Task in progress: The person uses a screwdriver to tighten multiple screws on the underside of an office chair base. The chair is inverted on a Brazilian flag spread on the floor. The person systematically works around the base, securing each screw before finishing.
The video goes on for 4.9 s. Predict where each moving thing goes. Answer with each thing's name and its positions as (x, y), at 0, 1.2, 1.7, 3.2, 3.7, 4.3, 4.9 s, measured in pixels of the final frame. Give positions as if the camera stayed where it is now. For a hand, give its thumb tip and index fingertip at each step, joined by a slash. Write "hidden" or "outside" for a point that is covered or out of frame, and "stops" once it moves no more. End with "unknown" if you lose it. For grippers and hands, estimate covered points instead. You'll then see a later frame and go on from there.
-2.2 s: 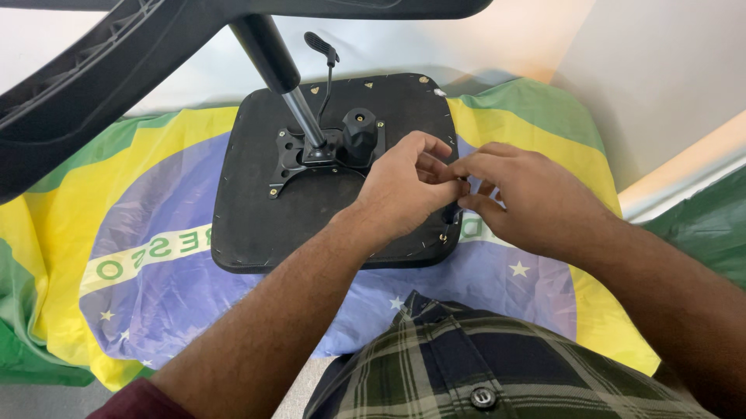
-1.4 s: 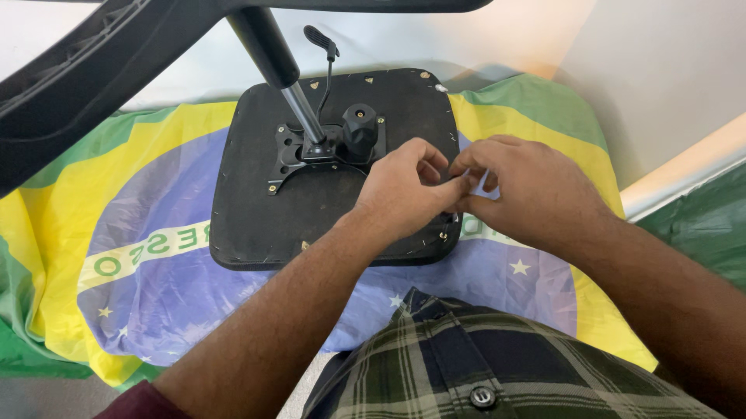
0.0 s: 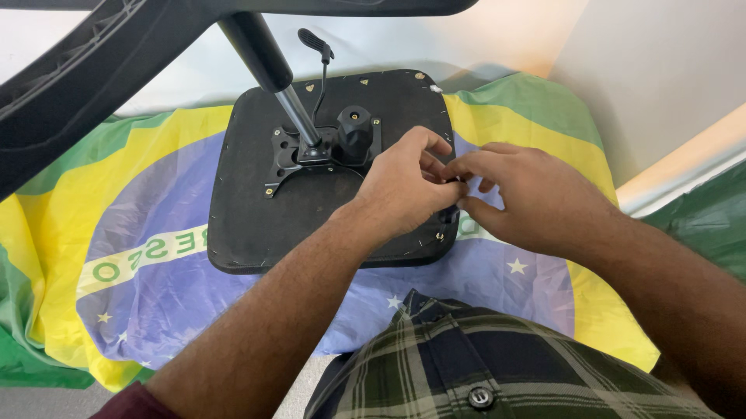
left hand: (467, 188)/(443, 154) (471, 184)/(442, 172) (469, 186)/(442, 170) (474, 187)/(438, 176) (470, 193)/(444, 177) (472, 195)/(448, 178) (466, 187)/(444, 164)
right hand: (456, 210)/(451, 179) (465, 203)/(477, 179) (465, 205)/(483, 182) (471, 207)/(470, 178) (464, 208)/(478, 183) (456, 215)/(467, 183) (452, 215)/(450, 178)

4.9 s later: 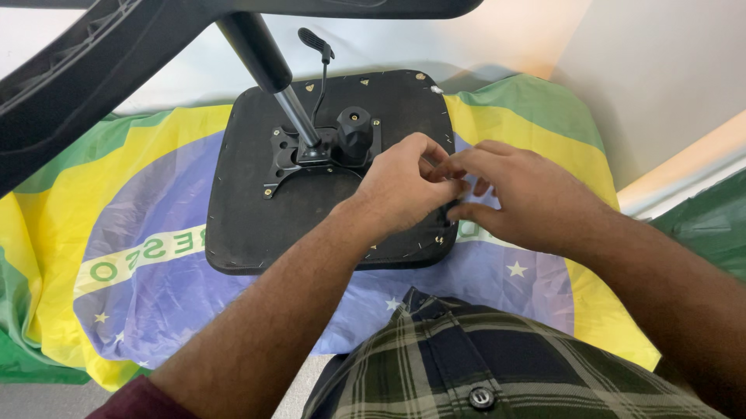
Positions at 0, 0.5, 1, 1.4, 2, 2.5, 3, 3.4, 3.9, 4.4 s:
left hand: (463, 188)/(441, 165) (464, 196)/(434, 168) (468, 191)/(441, 175) (471, 190)/(434, 173) (469, 186)/(428, 172) (469, 196)/(426, 172) (465, 206)/(430, 173) (459, 198)/(434, 178) (463, 200)/(430, 179) (458, 196)/(448, 186)
right hand: (448, 216)/(446, 178) (453, 211)/(439, 176) (454, 213)/(470, 184) (463, 197)/(457, 176) (450, 198)/(442, 180) (463, 197)/(439, 182) (454, 204)/(427, 178) (451, 198)/(433, 181) (452, 208)/(429, 176) (451, 200)/(433, 178)

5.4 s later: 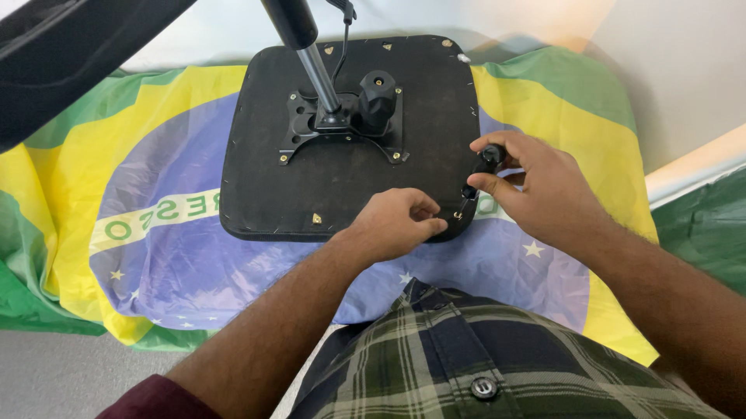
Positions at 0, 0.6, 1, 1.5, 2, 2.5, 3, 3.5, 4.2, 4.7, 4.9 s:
black-handled screwdriver: (479, 175) (460, 173) (453, 188) (444, 189) (448, 190) (444, 190) (444, 188) (483, 188) (377, 190) (375, 194) (373, 196)
left hand: (440, 226)/(431, 212) (384, 252)/(405, 216) (380, 247)/(404, 216) (383, 252)/(417, 218) (385, 252)/(419, 220) (400, 242)/(418, 226) (471, 164)/(444, 167) (489, 186)/(463, 177) (350, 232)/(355, 223) (354, 234)/(359, 226) (363, 207)/(362, 205)
right hand: (472, 183)/(479, 151) (464, 171)/(474, 146) (459, 190)/(467, 163) (448, 195)/(457, 168) (454, 198)/(463, 169) (444, 202)/(458, 173) (442, 190)/(454, 153) (471, 188)/(477, 171) (376, 202)/(389, 173) (371, 208)/(381, 175) (361, 215)/(380, 184)

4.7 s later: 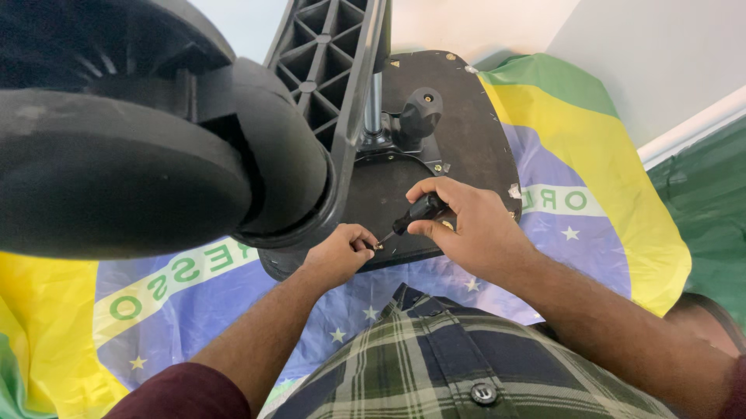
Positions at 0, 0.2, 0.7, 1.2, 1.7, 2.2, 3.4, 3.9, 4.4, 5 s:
black-handled screwdriver: (411, 216) (410, 219) (417, 218) (410, 212) (471, 144) (457, 128) (444, 130) (443, 126) (567, 191) (515, 229)
thin metal hex key: hidden hidden hidden hidden (500, 141) (459, 123) (457, 117) hidden hidden hidden
left hand: (369, 257)/(370, 248) (379, 229)/(375, 227) (436, 194)/(403, 199) (425, 177)/(407, 194) (418, 156)/(415, 153) (448, 126)/(455, 105) (461, 107)/(431, 101) (448, 121)/(426, 116) (391, 236)/(378, 235) (311, 251)/(307, 255)
right hand: (411, 231)/(414, 198) (401, 240)/(412, 206) (410, 233)/(404, 195) (409, 212)/(412, 187) (471, 144)/(477, 114) (458, 131)/(464, 104) (451, 132)/(444, 106) (447, 125)/(449, 98) (580, 193)/(582, 198) (532, 252)/(541, 246)

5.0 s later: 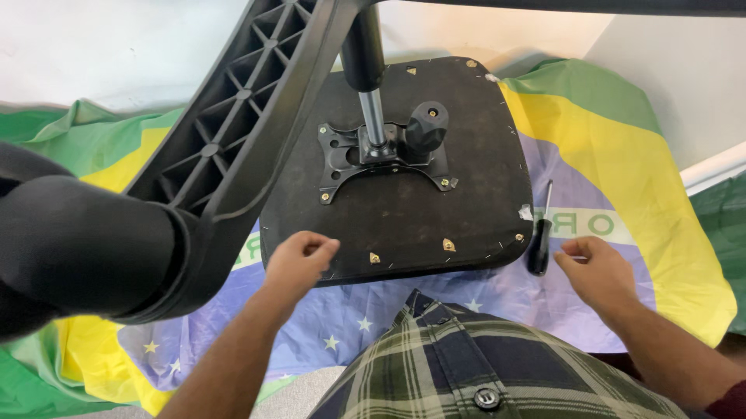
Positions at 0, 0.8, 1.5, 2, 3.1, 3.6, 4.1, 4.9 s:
black office chair: (378, 151) (378, 151) (357, 156) (369, 150) (392, 145) (399, 156) (407, 168) (422, 139)
left hand: (335, 245)/(331, 249) (312, 269)/(272, 244) (318, 314)/(302, 269) (316, 316)/(300, 271) (318, 320)/(301, 274) (320, 313)/(306, 270) (338, 244)/(336, 246) (449, 286)/(428, 272)
right hand: (556, 256)/(566, 251) (398, 257)/(400, 256) (389, 7)/(332, 52) (510, 10)/(445, 50) (383, 14)/(401, 20) unknown

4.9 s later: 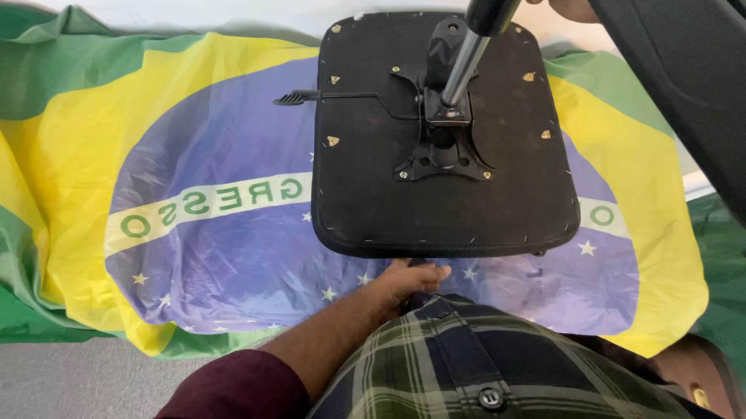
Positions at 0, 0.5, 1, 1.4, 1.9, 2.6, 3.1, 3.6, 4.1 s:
black office chair: (446, 114) (435, 116) (429, 116) (443, 120) (480, 124) (450, 120) stops
black-handled screwdriver: (540, 253) (540, 253) (540, 253) (540, 253) (588, 248) (714, 208) (730, 115) (630, 104) (613, 101)
left hand: (444, 272)/(421, 254) (460, 281)/(437, 282) (458, 291)/(437, 283) (379, 163)/(371, 144) (405, 119)/(374, 66) (400, 151)/(382, 145) (441, 234)/(449, 199) (435, 249)/(450, 205) (438, 251)/(452, 206)
right hand: (598, 34)/(613, 26) (608, 46)/(623, 35) (610, 89)/(621, 76) (585, 212)/(591, 200) (543, 266)/(571, 236) (669, 225)/(669, 236) (601, 133)/(620, 100) (561, 142)/(570, 108) (554, 144)/(556, 109)

